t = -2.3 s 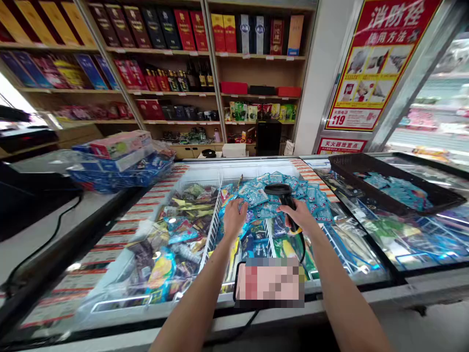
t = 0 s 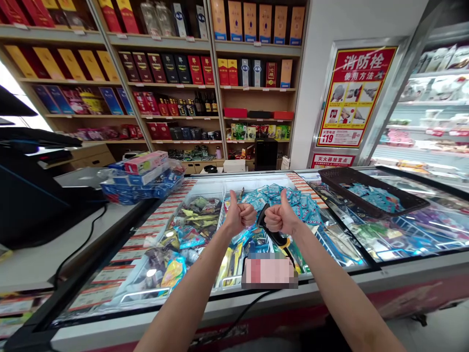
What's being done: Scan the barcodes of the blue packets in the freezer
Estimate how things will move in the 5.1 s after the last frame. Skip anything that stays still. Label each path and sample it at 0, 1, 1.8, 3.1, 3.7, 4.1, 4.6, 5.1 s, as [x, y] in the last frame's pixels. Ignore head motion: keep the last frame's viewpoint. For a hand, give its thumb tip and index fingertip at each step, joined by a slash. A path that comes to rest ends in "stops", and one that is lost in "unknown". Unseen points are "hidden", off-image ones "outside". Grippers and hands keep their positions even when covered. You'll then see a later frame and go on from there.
black handheld barcode scanner: [268, 225] [268, 225] [273, 200] [272, 206] [272, 206] [275, 205] [275, 205] [267, 200]
small blue packet: hidden hidden hidden [250, 205] [249, 205] [240, 201] [220, 208] [221, 208]
left hand: [233, 192]/[241, 214] [235, 197]/[241, 214] [254, 206]/[248, 209] [247, 207]/[244, 205] [247, 207]/[243, 204] [234, 205]/[230, 204] [215, 212]/[211, 210] [215, 212]/[211, 210]
right hand: [285, 193]/[279, 217] [267, 204]/[270, 220] [270, 212]/[271, 210] [273, 217]/[274, 219] [273, 216]/[273, 219] [273, 215]/[274, 216] [274, 214]/[273, 216] [267, 211]/[267, 212]

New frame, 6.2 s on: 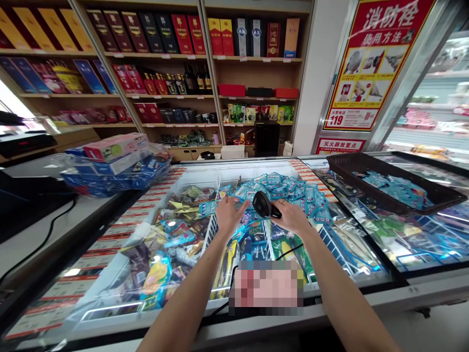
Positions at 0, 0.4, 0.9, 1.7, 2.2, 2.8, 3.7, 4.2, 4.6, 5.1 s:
black handheld barcode scanner: [265, 206] [266, 205] [258, 210] [258, 213] [256, 213] [256, 213] [261, 209] [261, 209] [262, 209] [264, 206]
small blue packet: hidden [246, 196] [236, 201] [237, 204] [236, 204] [236, 204] [208, 202] [202, 203] [197, 207] [197, 207]
left hand: [247, 202]/[239, 201] [248, 202]/[241, 199] [232, 204]/[230, 197] [233, 205]/[231, 198] [233, 205]/[231, 198] [233, 205]/[231, 199] [215, 210]/[211, 204] [208, 213]/[197, 207] [224, 210]/[224, 204] [235, 206]/[238, 197]
right hand: [273, 216]/[271, 204] [274, 216]/[272, 204] [267, 220]/[265, 208] [265, 222]/[264, 211] [264, 223]/[264, 211] [264, 224]/[264, 213] [268, 220]/[268, 210] [269, 220]/[268, 209] [271, 218]/[269, 209] [272, 217]/[272, 207]

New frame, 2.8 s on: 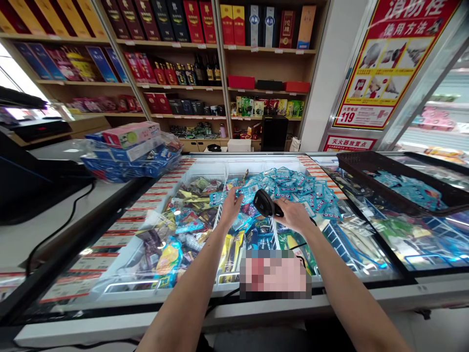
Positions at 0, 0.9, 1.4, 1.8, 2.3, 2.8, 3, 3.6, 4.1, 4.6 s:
black handheld barcode scanner: [267, 204] [271, 201] [271, 201] [272, 200] [274, 198] [275, 197] [275, 198] [274, 200] [267, 203] [267, 202]
small blue packet: [247, 195] [219, 190] [213, 192] [209, 195] stops
small blue packet: hidden hidden hidden hidden hidden [258, 189] [256, 189] [250, 186] stops
left hand: [244, 196]/[242, 189] [226, 199]/[222, 193] [219, 202]/[208, 196] [235, 200]/[234, 194] [245, 196]/[248, 188] [261, 194]/[256, 185] [254, 196]/[255, 189] [245, 194]/[242, 187] [242, 193]/[240, 185] [241, 191]/[241, 183]
right hand: [274, 215]/[274, 205] [278, 211]/[278, 202] [278, 211]/[278, 201] [280, 210]/[279, 201] [282, 209]/[281, 199] [283, 207]/[282, 198] [283, 207]/[283, 199] [281, 210]/[281, 201] [275, 213]/[274, 200] [274, 212]/[275, 202]

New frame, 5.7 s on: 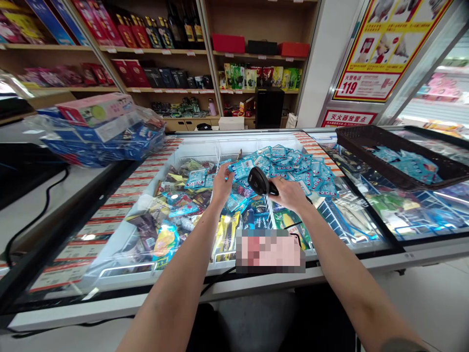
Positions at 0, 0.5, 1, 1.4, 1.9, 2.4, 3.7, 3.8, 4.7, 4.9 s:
small blue packet: [240, 169] [242, 170] [218, 173] [188, 174] stops
small blue packet: hidden hidden hidden hidden hidden [241, 179] [237, 176] [237, 176] [236, 174] [229, 174]
left hand: [233, 173]/[233, 164] [233, 174]/[230, 163] [207, 179]/[202, 170] [225, 186]/[227, 180] [228, 184]/[229, 180] [243, 186]/[236, 177] [231, 181]/[230, 171] [231, 181]/[230, 171] [230, 181]/[227, 170] [223, 181]/[219, 170]

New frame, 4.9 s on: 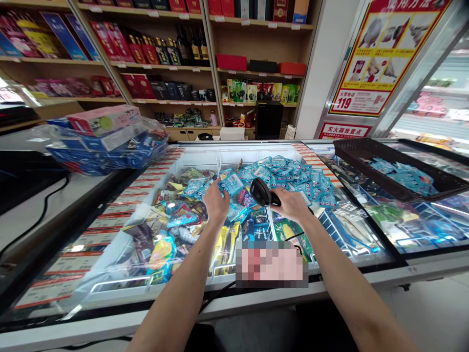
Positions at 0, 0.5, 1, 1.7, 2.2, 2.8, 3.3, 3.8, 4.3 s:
black handheld barcode scanner: [263, 194] [268, 190] [275, 183] [275, 183] [273, 185] [271, 187] [265, 192] stops
small blue packet: [232, 184] [220, 192] [210, 195] [203, 198] stops
small blue packet: hidden hidden hidden hidden [249, 196] [243, 190] [239, 186] stops
left hand: [225, 190]/[221, 179] [236, 194]/[240, 192] [228, 192]/[228, 189] [254, 204]/[257, 199] [254, 203]/[251, 199] [243, 196]/[236, 177] [236, 192]/[233, 181] unknown
right hand: [272, 205]/[271, 193] [276, 201]/[276, 190] [282, 195]/[284, 186] [281, 195]/[283, 188] [280, 197]/[282, 188] [277, 198]/[279, 188] [274, 202]/[273, 191] stops

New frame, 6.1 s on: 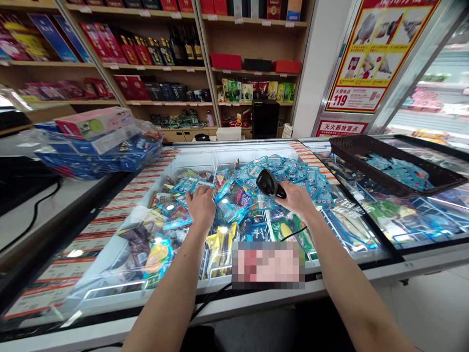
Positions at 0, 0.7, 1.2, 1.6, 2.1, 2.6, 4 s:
black handheld barcode scanner: [269, 184] [275, 179] [271, 182] [269, 184] [265, 190] [259, 195] [258, 196]
small blue packet: hidden hidden [248, 194] [245, 194] [236, 190] hidden [234, 187]
left hand: [211, 197]/[218, 191] [253, 208]/[258, 202] [246, 203]/[248, 199] [246, 204]/[244, 187] [231, 192]/[223, 182] unknown
right hand: [277, 196]/[277, 187] [280, 191]/[283, 183] [278, 194]/[280, 186] [276, 196]/[278, 187] [273, 201]/[272, 190] [269, 206]/[267, 195] [267, 207]/[267, 196]

